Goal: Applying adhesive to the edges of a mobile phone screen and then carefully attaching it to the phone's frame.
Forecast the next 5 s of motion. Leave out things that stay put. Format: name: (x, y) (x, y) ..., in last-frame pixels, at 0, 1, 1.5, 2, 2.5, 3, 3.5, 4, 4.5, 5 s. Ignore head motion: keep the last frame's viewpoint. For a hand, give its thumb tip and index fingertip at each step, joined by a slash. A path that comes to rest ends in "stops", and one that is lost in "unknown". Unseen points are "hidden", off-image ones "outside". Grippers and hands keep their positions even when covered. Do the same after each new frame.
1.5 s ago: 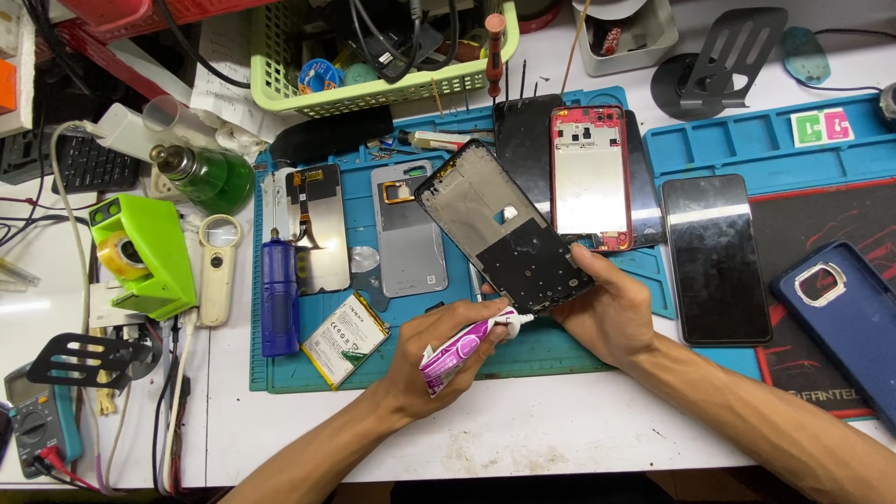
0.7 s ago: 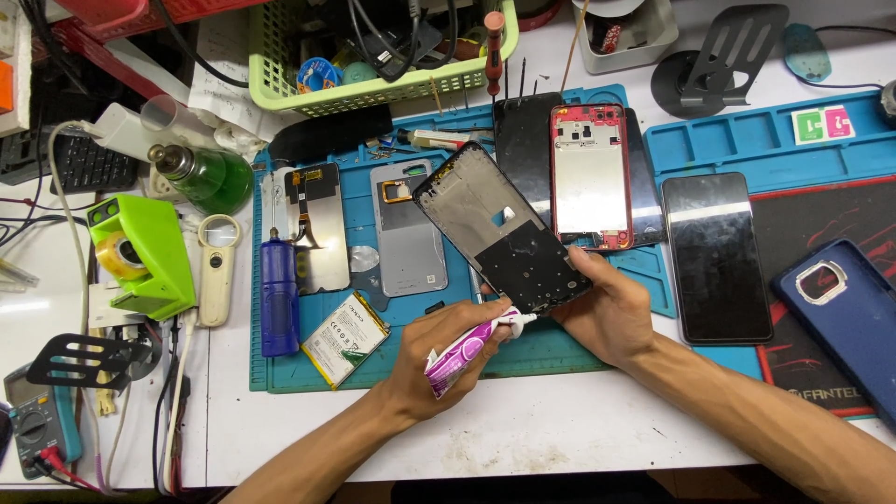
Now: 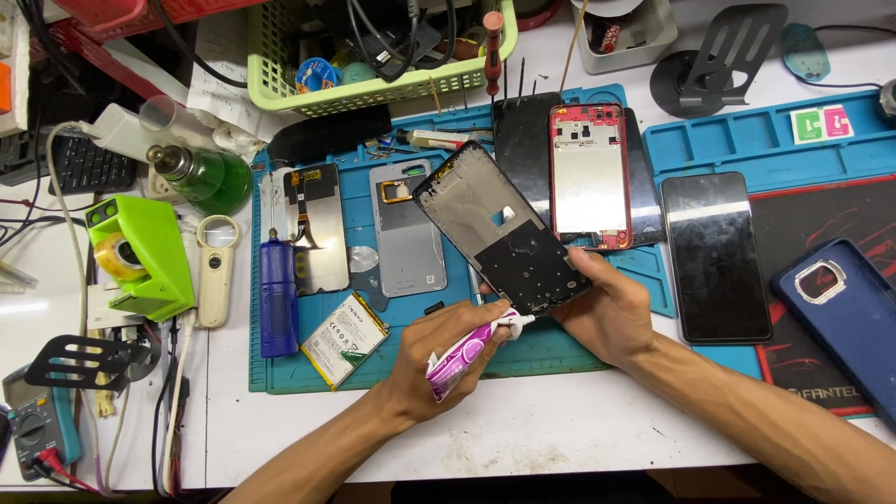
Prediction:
purple and white glue tube: (466, 351) (467, 353) (466, 354) (465, 354) (465, 351) (463, 351) (463, 351) (462, 350) (427, 331) (436, 294)
black and grey phone frame: (503, 228) (503, 228) (505, 228) (506, 227) (507, 225) (508, 223) (509, 223) (511, 220) (528, 206) (549, 186)
left hand: (507, 337)/(507, 308) (505, 336)/(506, 312) (506, 337)/(504, 314) (505, 337)/(506, 312) (501, 334)/(504, 310) (502, 334)/(504, 313) (500, 332)/(503, 309) (501, 335)/(502, 308) (470, 309)/(467, 289) (476, 293)/(466, 286)
right hand: (572, 248)/(514, 246) (573, 247)/(521, 248) (574, 247)/(524, 248) (575, 247)/(515, 248) (576, 247)/(519, 246) (576, 244)/(518, 244) (577, 244)/(517, 240) (581, 240)/(517, 225) (601, 228)/(531, 210) (623, 214)/(550, 185)

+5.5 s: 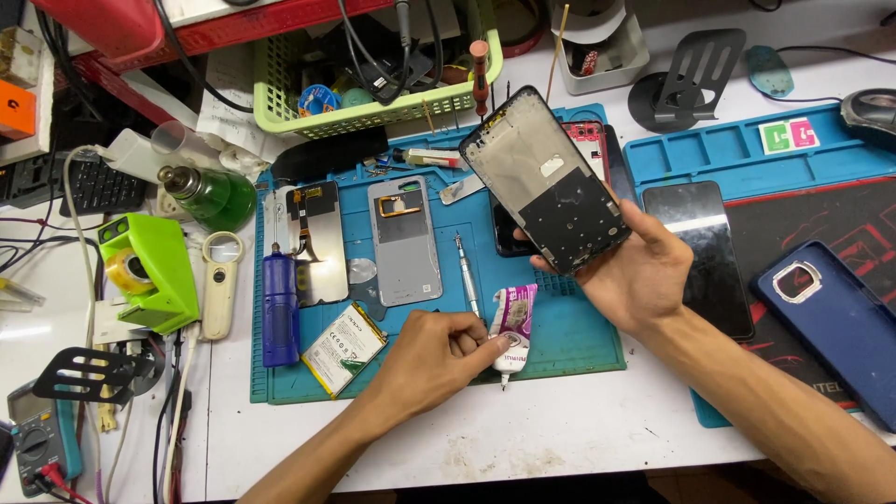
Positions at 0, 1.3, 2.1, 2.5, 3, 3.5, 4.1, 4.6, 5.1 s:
purple and white glue tube: (512, 330) (496, 337) stops
black and grey phone frame: (545, 181) (480, 261) (494, 259) (499, 253) (472, 268) (504, 247) stops
phone screen with silver backing: (318, 244) (291, 257) (320, 238) (328, 240) (322, 234) (288, 212) (312, 204) (301, 185) (286, 225)
left hand: (508, 341)/(484, 365) (304, 282)/(294, 295) (355, 287)/(294, 257) (350, 291)/(289, 260) (305, 270)/(285, 256) (228, 222)/(230, 206) (250, 223)/(261, 213) (261, 293)/(255, 213) (275, 239)/(257, 229)
right hand: (624, 201)/(555, 178) (555, 252)/(504, 238) (562, 258)/(525, 223) (569, 254)/(533, 220) (541, 273)/(507, 226) (573, 268)/(538, 233) (574, 264)/(535, 223) stops

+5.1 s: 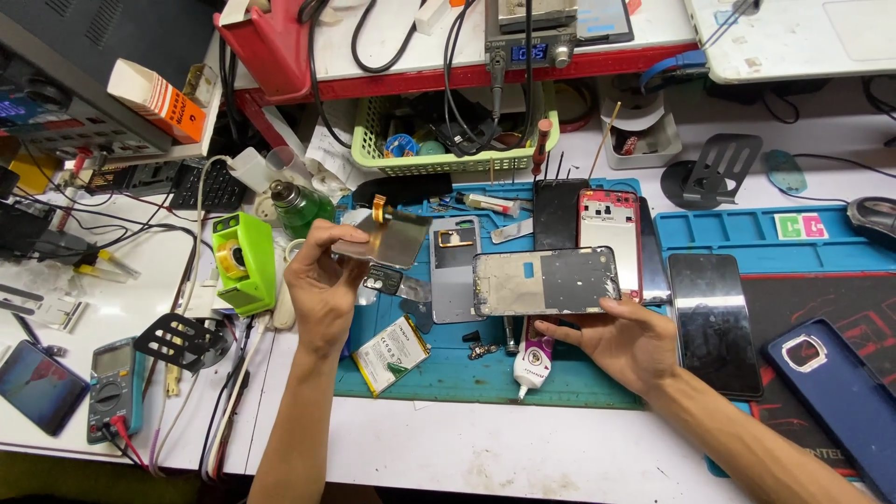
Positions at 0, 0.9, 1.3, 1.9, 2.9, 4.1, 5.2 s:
black and grey phone frame: (545, 281) (547, 289) (547, 290) (554, 301) (574, 286) (572, 258) (577, 261)
phone screen with silver backing: (382, 237) (352, 293) (364, 297) (504, 262) (537, 282) (543, 279) (556, 280)
left hand: (373, 246)/(365, 235) (336, 240)/(354, 250) (315, 244)/(373, 250) (545, 284)/(525, 208) (581, 284)/(545, 211) (582, 276)/(537, 205) (596, 285)/(542, 206)
right hand: (607, 307)/(574, 268) (598, 315)/(562, 264) (599, 314)/(563, 266) (582, 327)/(550, 284) (589, 325)/(565, 295) (575, 338)/(562, 313) (565, 352)/(569, 342)

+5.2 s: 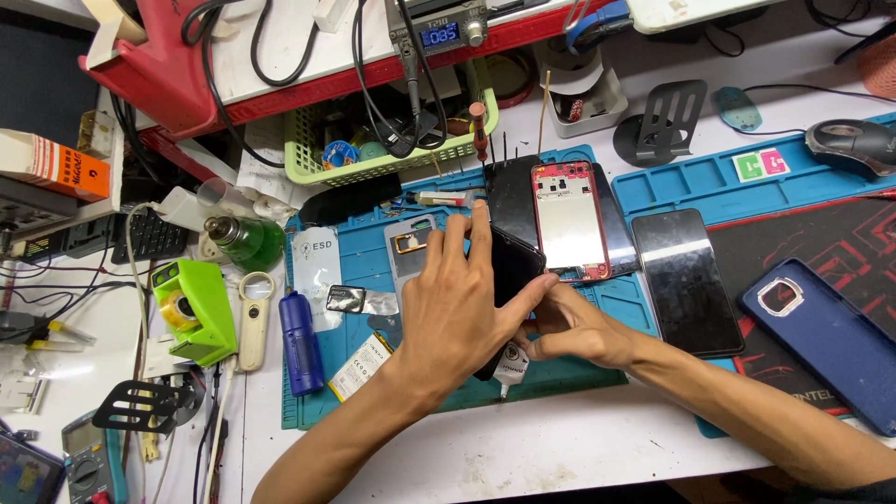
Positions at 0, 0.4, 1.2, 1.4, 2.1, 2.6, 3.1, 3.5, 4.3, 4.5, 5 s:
phone screen with silver backing: (507, 280) (508, 281) (503, 298) (496, 304) (476, 284) (473, 271) (497, 240) (502, 235) (496, 271) (490, 286) (503, 311)
left hand: (549, 277)/(480, 203) (554, 284)/(482, 205) (468, 257)/(484, 251) (466, 270)/(475, 270) (428, 258)/(440, 261) (417, 245)/(447, 243) (423, 280)/(441, 273) (476, 309)/(472, 320) (461, 284)/(440, 237) (467, 264)/(466, 249) (486, 278)/(483, 283)
right hand: (530, 352)/(532, 341) (498, 339)/(504, 343) (509, 306)/(505, 290) (508, 313)/(491, 288) (508, 302)/(497, 273) (521, 310)/(522, 314) (516, 289)/(511, 298) (514, 285)/(509, 293) (520, 306)/(512, 288) (514, 318)/(504, 299) (542, 297)/(545, 246)

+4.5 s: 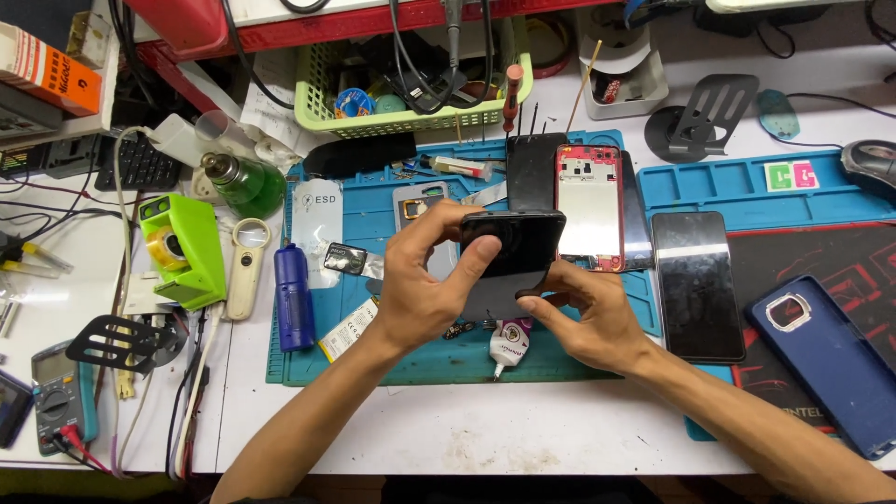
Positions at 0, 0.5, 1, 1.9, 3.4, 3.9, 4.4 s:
phone screen with silver backing: (510, 265) (522, 292) (535, 301) (540, 290) (534, 298) (553, 275) (543, 277)
left hand: (494, 237)/(495, 221) (512, 255)/(508, 260) (526, 261)/(524, 267) (531, 256)/(537, 253) (531, 255)/(536, 257) (529, 253)/(511, 215) (512, 290)/(514, 286)
right hand: (526, 300)/(519, 279) (564, 283)/(573, 230) (568, 267)/(566, 246) (568, 269)/(568, 249) (574, 259)/(563, 248) (606, 225)/(596, 215) (592, 228)/(585, 217)

